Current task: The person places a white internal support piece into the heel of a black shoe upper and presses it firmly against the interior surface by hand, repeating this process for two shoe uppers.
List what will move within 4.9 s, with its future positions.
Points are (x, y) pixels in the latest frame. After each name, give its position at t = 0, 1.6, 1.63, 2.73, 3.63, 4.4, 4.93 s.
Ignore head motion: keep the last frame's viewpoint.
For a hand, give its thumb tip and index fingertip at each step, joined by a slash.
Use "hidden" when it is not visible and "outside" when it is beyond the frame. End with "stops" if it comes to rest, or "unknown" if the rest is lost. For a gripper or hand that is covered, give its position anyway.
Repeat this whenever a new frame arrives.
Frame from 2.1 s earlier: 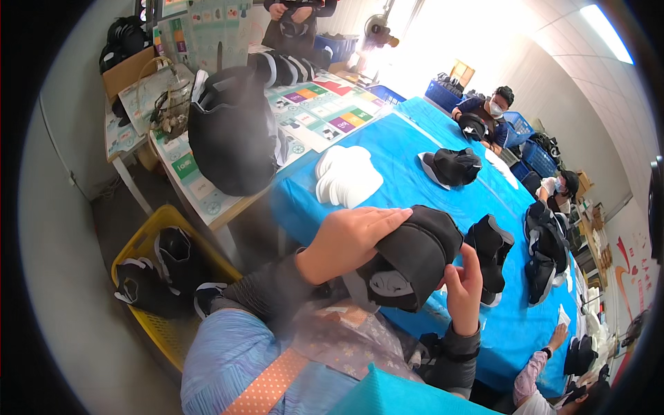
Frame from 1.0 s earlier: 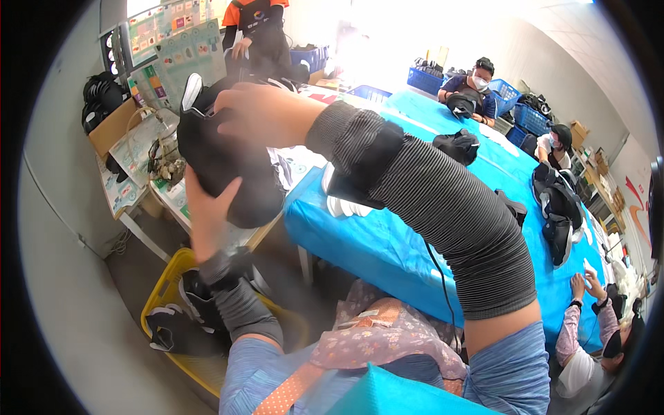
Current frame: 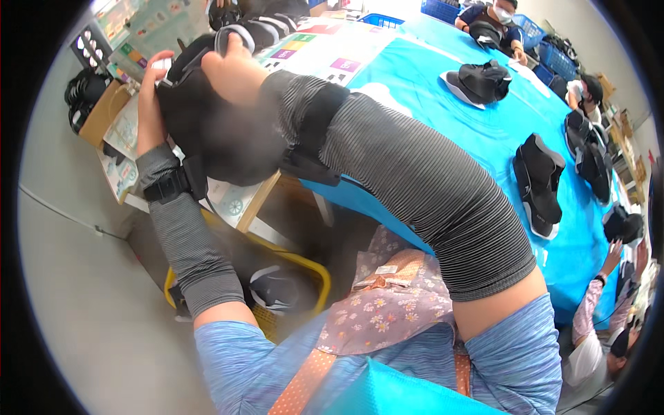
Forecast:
white heel support piece: hidden (417, 135) (430, 145) (473, 220) (501, 215) (510, 238) (461, 245)
black shoe upper: (539, 185) (539, 185) (539, 185) (539, 185) (534, 185) (469, 177) (460, 167)
left hand: (160, 68)/(173, 52) (372, 137)/(369, 133) (382, 145)/(380, 139) (440, 214)/(457, 192) (503, 170)/(513, 163) (457, 128)/(453, 128) (442, 129)/(415, 107)
right hand: (203, 77)/(198, 68) (452, 248)/(453, 214) (455, 241)/(464, 208) (448, 225)/(454, 220) (482, 231)/(514, 217) (508, 261)/(515, 225) (457, 275)/(475, 224)

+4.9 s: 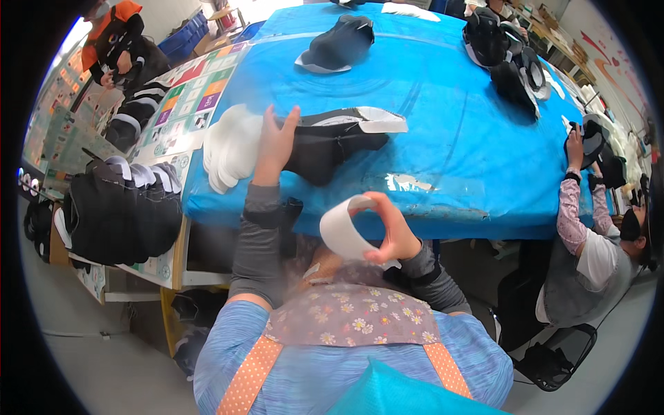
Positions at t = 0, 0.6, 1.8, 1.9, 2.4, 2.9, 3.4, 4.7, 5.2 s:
white heel support piece: (340, 228) (349, 198) (341, 158) (341, 157) (348, 153) (345, 151) (346, 148) (335, 150) (326, 150)
black shoe upper: (330, 140) (355, 173) (382, 204) (382, 205) (383, 204) (381, 205) (380, 205) (376, 209) (373, 210)
left hand: (296, 113)/(268, 104) (303, 170)/(298, 110) (340, 149)/(349, 129) (340, 148)/(350, 129) (342, 140)/(353, 129) (339, 140)/(350, 128) (339, 145)/(346, 129) (329, 141)/(321, 137) (326, 163)/(327, 130)
right hand: (360, 256)/(361, 194) (360, 244)/(387, 168) (334, 197)/(376, 173) (335, 196)/(377, 174) (337, 188)/(377, 173) (336, 188)/(376, 171) (336, 184)/(375, 169) (317, 196)/(357, 170) (315, 196)/(349, 173)

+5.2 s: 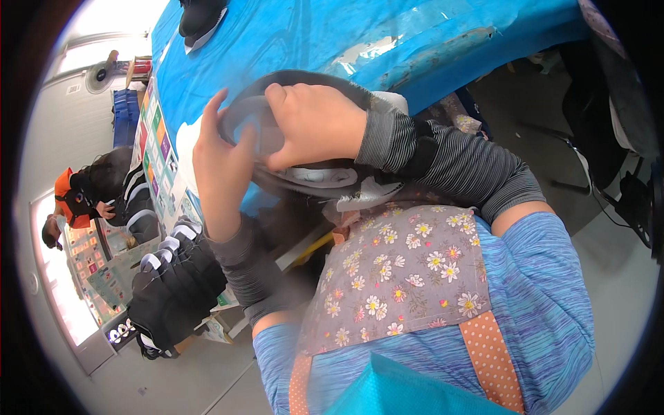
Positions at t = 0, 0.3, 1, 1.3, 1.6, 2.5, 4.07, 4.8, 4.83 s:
left hand: (248, 124)/(225, 94) (248, 122)/(224, 99) (238, 118)/(231, 112) (235, 114)/(225, 119) (235, 108)/(227, 107) (235, 117)/(242, 112) (248, 181)/(218, 128) (266, 166)/(217, 142) (266, 166)/(217, 142)
right hand: (268, 159)/(285, 105) (269, 158)/(283, 107) (265, 167)/(275, 118) (265, 166)/(277, 115) (261, 165)/(277, 110) (280, 186)/(282, 172) (282, 155)/(282, 146) (276, 192)/(259, 174) (279, 192)/(259, 175)

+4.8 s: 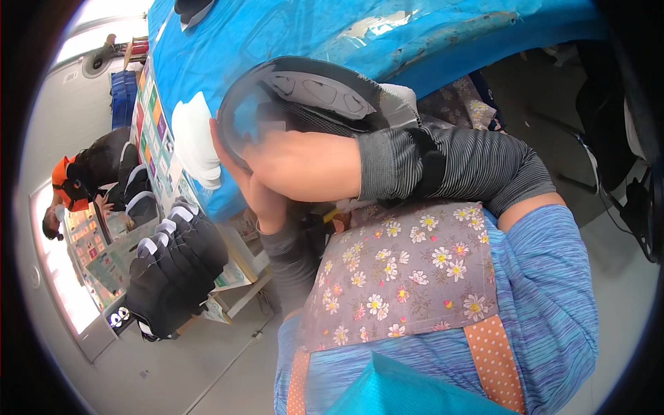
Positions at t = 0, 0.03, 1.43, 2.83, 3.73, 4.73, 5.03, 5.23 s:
black shoe upper: (311, 122) (311, 123) (320, 135) (319, 136) (321, 132) stops
left hand: (263, 147)/(212, 121) (263, 147)/(212, 122) (233, 100)/(222, 101) (244, 82)/(232, 78) (248, 80)/(238, 78) (249, 104)/(236, 109) (251, 103)/(240, 108) (260, 105)/(243, 104)
right hand: (274, 175)/(256, 156) (277, 175)/(256, 157) (251, 68)/(248, 62) (265, 68)/(261, 62) (277, 62)/(266, 58) (290, 61)/(280, 60) (290, 59)/(281, 59) (291, 54)/(281, 53)

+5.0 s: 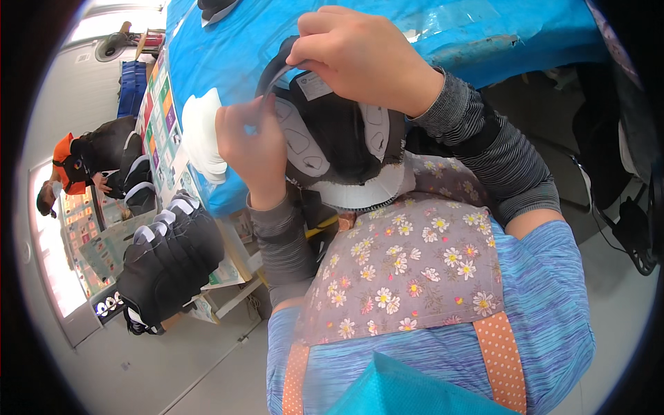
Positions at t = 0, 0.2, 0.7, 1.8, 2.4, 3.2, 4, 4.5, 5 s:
left hand: (270, 100)/(259, 103) (278, 103)/(263, 99) (272, 94)/(264, 91) (283, 87)/(275, 84) (279, 93)/(272, 91) (278, 105)/(270, 102) (278, 115)/(262, 111) (277, 102)/(264, 110) (290, 75)/(289, 101)
right hand: (313, 62)/(305, 60) (315, 58)/(307, 55) (314, 57)/(300, 54) (347, 49)/(347, 43) (370, 57)/(361, 44) (373, 56)/(368, 48) (369, 60)/(362, 53) (363, 50)/(383, 48) (316, 60)/(329, 64)

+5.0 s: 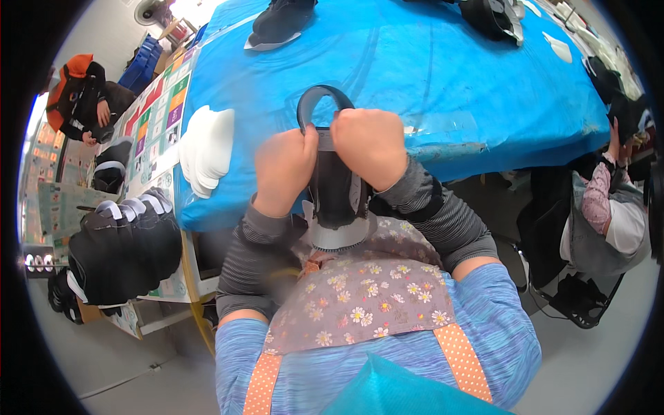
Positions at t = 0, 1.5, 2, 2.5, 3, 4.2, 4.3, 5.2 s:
black shoe upper: (334, 174) (323, 176) (314, 175) (313, 176) (323, 174) (276, 185) (273, 180) (111, 264)
left hand: (318, 129)/(303, 149) (285, 132)/(278, 129) (276, 139)/(272, 132) (272, 139)/(268, 137) (282, 143)/(276, 140) (217, 174)/(224, 158) (212, 181)/(216, 164) (123, 282)/(92, 310)
right hand: (340, 126)/(347, 133) (337, 128)/(331, 112) (320, 156)/(310, 129) (323, 151)/(324, 132) (348, 139)/(359, 129) (310, 118)/(291, 137) (320, 103)/(296, 123) (79, 239)/(71, 201)

